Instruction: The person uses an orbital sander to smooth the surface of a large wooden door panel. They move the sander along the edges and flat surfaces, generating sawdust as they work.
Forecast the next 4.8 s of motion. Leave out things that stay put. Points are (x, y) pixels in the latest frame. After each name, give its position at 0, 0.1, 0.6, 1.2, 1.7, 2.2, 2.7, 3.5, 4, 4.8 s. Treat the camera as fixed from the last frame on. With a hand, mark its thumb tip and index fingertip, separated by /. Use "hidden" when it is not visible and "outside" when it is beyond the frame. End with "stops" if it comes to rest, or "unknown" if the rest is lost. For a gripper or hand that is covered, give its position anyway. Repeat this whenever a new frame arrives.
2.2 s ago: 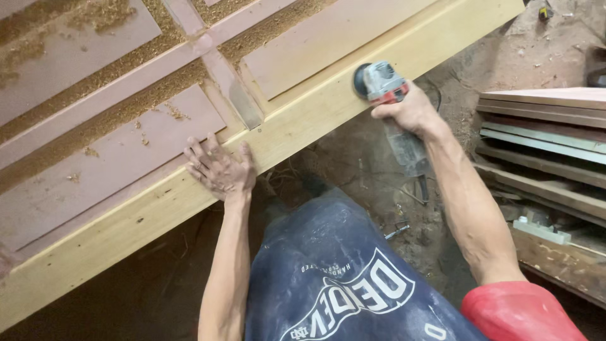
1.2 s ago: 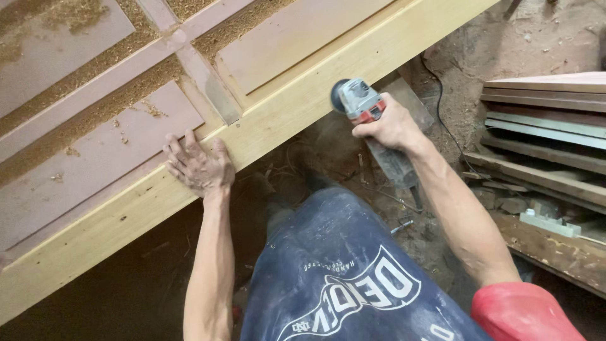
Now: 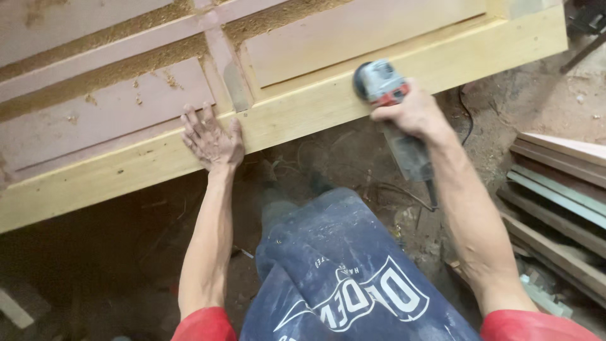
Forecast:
gray and red corded sander: (396, 116) (418, 108) (298, 153) (198, 166) (235, 141) (219, 140) (221, 132) (244, 156) (212, 169) (133, 190)
left hand: (238, 122)/(207, 104) (236, 127)/(204, 108) (235, 134)/(211, 114) (151, 132)/(128, 116) (159, 129)/(132, 106) (160, 128)/(124, 107) (161, 128)/(126, 107) (154, 122)/(133, 105) (111, 144)/(99, 131) (67, 163)/(58, 149)
right hand: (377, 118)/(395, 91) (396, 108)/(408, 86) (277, 156)/(299, 133) (176, 170)/(207, 144) (218, 137)/(231, 124) (202, 136)/(218, 120) (204, 130)/(218, 117) (226, 154)/(243, 137) (189, 174)/(218, 145) (111, 201)/(137, 163)

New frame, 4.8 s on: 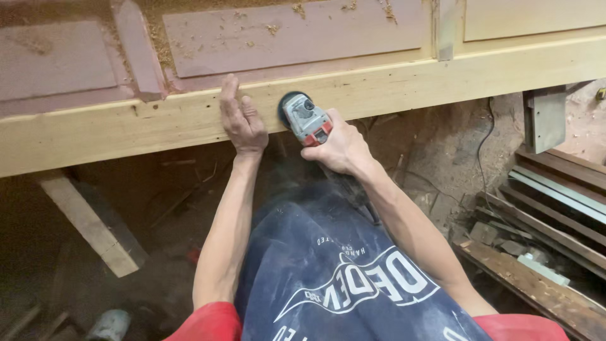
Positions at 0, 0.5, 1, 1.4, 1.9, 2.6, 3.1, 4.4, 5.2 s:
gray and red corded sander: (323, 147) (468, 138) (376, 142) (247, 162) (245, 160) (347, 143) (225, 140) (227, 150) (213, 122)
left hand: (245, 97)/(236, 77) (281, 97)/(260, 77) (257, 106)/(238, 88) (131, 104)/(124, 88) (167, 97)/(148, 75) (181, 107)/(153, 85) (157, 107)/(135, 88) (126, 113)/(111, 96) (103, 126)/(93, 118)
right hand: (306, 154)/(323, 119) (452, 133)/(462, 117) (358, 144)/(364, 129) (226, 167)/(259, 136) (225, 164)/(257, 134) (327, 139)/(338, 124) (205, 149)/(231, 118) (202, 158)/(220, 134) (196, 133)/(199, 104)

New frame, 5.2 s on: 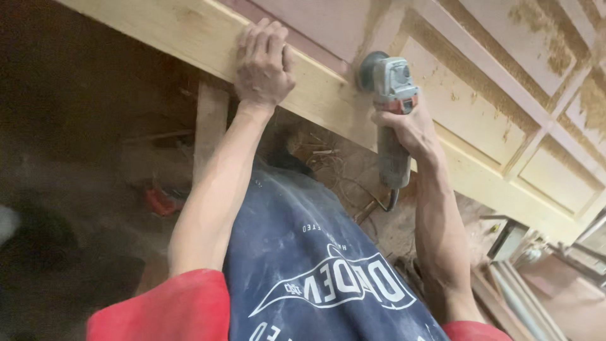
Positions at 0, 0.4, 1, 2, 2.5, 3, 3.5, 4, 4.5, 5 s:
gray and red corded sander: (394, 118) (393, 122) (379, 147) (430, 179) (472, 195) (385, 135) (200, 13) (313, 84) (364, 97) (366, 93)
left hand: (287, 43)/(283, 27) (285, 46)/(284, 32) (292, 28)/(292, 16) (352, 13)/outside (355, 51)/outside (313, 8)/outside outside outside outside outside
right hand: (375, 117)/(386, 93) (375, 126)/(384, 111) (360, 142)/(382, 122) (423, 171)/(440, 164) (470, 182)/(479, 176) (368, 119)/(384, 110) outside (290, 64)/(329, 57) (343, 78)/(368, 64) (349, 78)/(376, 67)

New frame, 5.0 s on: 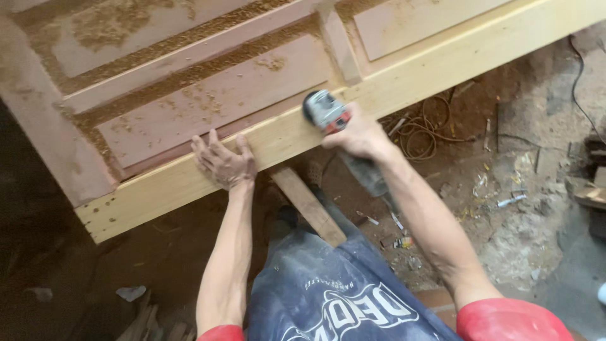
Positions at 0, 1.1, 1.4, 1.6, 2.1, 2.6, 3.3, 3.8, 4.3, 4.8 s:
gray and red corded sander: (345, 139) (366, 156) (389, 157) (349, 171) (170, 227) (170, 202) (122, 213) (132, 223) (116, 211) (246, 152)
left hand: (240, 136)/(210, 130) (237, 138)/(219, 132) (247, 135)/(231, 127) (262, 131)/(246, 120) (155, 234)/(139, 206) (158, 201)/(147, 175) (97, 216)/(85, 194) (117, 219)/(107, 194) (72, 220)/(54, 206) (142, 177)/(96, 172)
right hand: (325, 145)/(338, 118) (349, 162)/(362, 132) (367, 154)/(372, 136) (330, 170)/(334, 153) (157, 203)/(168, 184) (167, 187)/(169, 165) (136, 208)/(129, 178) (131, 212)/(134, 188) (94, 222)/(118, 187) (224, 153)/(242, 129)

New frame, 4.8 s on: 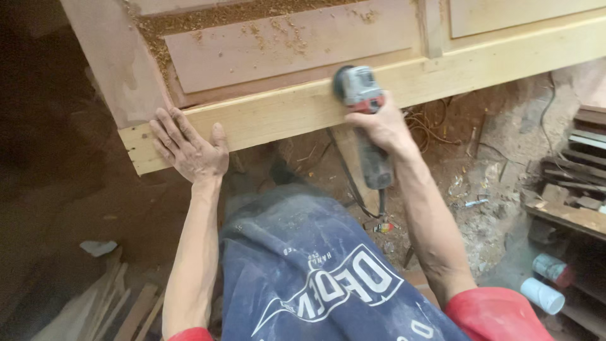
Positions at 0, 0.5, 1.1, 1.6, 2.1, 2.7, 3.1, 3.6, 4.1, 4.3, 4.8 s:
gray and red corded sander: (367, 123) (314, 123) (169, 121) (209, 137) (164, 143) (173, 133) (165, 111) (133, 116) (186, 114) (220, 106) (216, 114)
left hand: (219, 125)/(172, 108) (221, 119)/(169, 108) (123, 160)/(86, 161) (117, 157)/(98, 154) (122, 149)/(108, 144) (114, 146)/(106, 142) (109, 145)/(93, 139) (108, 144)/(87, 142) (102, 139)/(91, 132) (101, 138)/(89, 128) (141, 111)/(127, 91)
right hand: (349, 119)/(363, 99) (293, 127)/(307, 100) (151, 136)/(155, 103) (198, 151)/(190, 127) (152, 154)/(150, 138) (163, 149)/(160, 121) (158, 133)/(157, 110) (125, 134)/(121, 116) (169, 129)/(173, 99) (198, 116)/(209, 85) (198, 126)/(220, 88)

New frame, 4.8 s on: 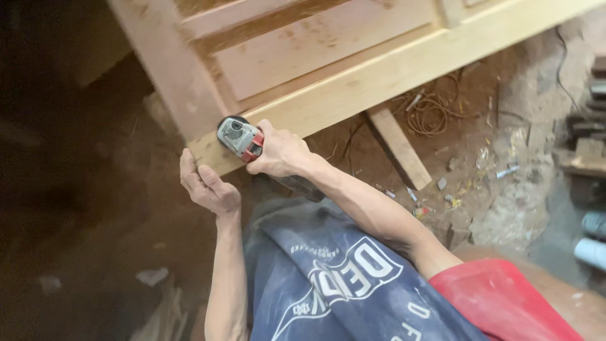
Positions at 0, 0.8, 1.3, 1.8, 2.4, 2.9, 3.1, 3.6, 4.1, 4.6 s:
gray and red corded sander: (265, 156) (380, 141) (379, 160) (343, 132) (221, 202) (259, 186) (299, 169) (271, 161) (281, 116) (340, 160)
left hand: (202, 168)/(187, 153) (264, 148)/(240, 127) (266, 155)/(241, 132) (264, 148)/(240, 127) (158, 242)/(141, 236) (154, 212)/(139, 203) (168, 190)/(154, 181) (274, 158)/(271, 136) (283, 92)/(291, 98) (341, 145)/(339, 140)
right hand: (252, 171)/(263, 132) (363, 134)/(379, 120) (364, 159)/(384, 137) (325, 136)/(333, 112) (205, 219)/(202, 173) (245, 201)/(251, 161) (277, 178)/(286, 153) (272, 153)/(278, 124) (327, 216)/(336, 186) (399, 204)/(391, 189)

